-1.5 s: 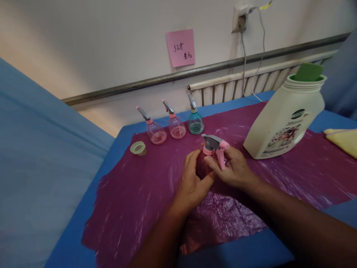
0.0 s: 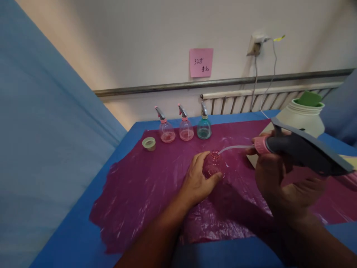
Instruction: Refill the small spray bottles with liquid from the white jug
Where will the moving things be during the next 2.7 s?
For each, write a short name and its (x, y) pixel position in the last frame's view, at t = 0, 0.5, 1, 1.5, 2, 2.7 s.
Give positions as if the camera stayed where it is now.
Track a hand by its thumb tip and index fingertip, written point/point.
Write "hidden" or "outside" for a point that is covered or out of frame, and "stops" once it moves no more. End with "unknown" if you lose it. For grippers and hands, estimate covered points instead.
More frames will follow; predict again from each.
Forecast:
grey and pink spray head with tube: (298, 147) (222, 202) (120, 224) (134, 207) (134, 196) (134, 196)
right hand: (257, 158)/(257, 144) (219, 184)/(206, 172) (124, 222)/(128, 211) (137, 205)/(136, 199) (215, 170)/(206, 166) (222, 157)/(216, 147)

